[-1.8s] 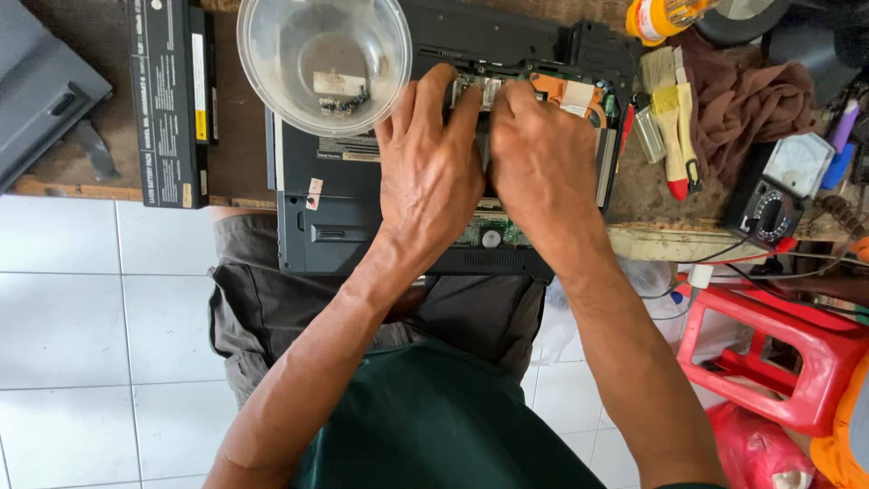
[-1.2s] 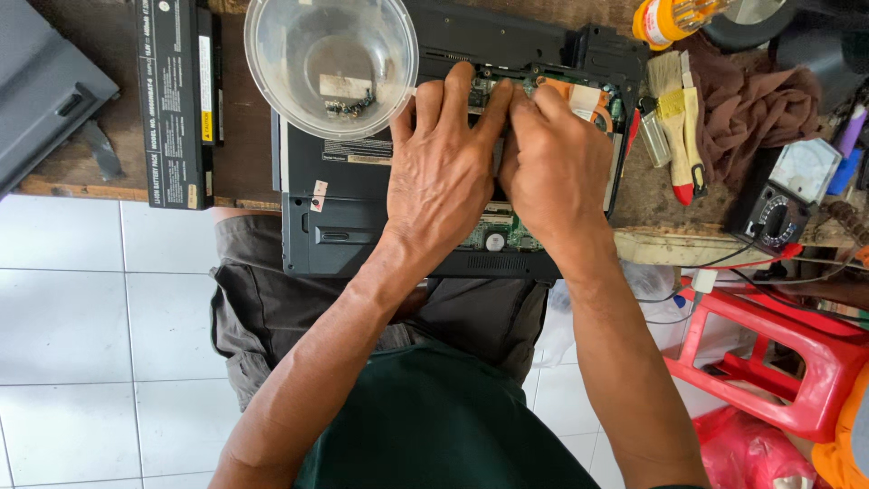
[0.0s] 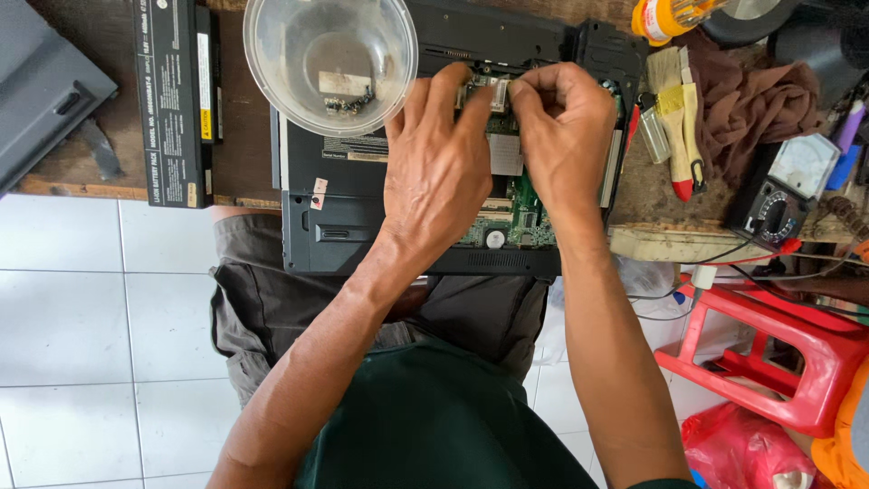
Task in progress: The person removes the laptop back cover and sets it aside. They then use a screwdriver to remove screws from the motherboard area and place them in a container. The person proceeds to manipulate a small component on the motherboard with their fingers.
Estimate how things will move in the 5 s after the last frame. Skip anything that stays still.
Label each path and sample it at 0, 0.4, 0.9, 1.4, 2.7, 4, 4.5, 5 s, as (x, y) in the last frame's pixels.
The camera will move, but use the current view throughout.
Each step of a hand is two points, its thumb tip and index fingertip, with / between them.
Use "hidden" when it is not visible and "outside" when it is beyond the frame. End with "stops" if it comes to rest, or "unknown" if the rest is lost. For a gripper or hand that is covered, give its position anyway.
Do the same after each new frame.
left hand: (471, 133)/(484, 97) (476, 130)/(484, 84) (477, 120)/(483, 102) (474, 106)/(497, 91) (504, 82)/(488, 93) stops
right hand: (518, 83)/(515, 90) (523, 86)/(521, 92) (513, 106)/(510, 111) (517, 98)/(518, 82) (540, 103)/(533, 88) (521, 111)/(509, 87) (538, 104)/(531, 79) (533, 103)/(524, 90)

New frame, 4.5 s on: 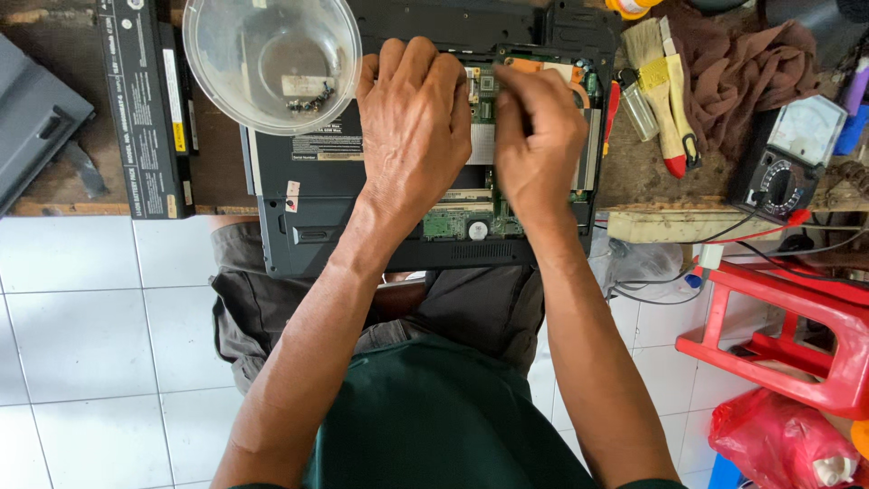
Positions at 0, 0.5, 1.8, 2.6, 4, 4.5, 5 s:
left hand: (462, 75)/(448, 92) (467, 74)/(452, 90) (453, 81)/(458, 76) (460, 70)/(468, 61) (460, 97)/(476, 69) (465, 97)/(477, 65) (466, 99)/(476, 62)
right hand: (506, 90)/(496, 65) (499, 89)/(489, 77) (475, 97)/(476, 77) (475, 97)/(475, 79) (491, 86)/(482, 84) (513, 98)/(485, 76) (491, 101)/(486, 100)

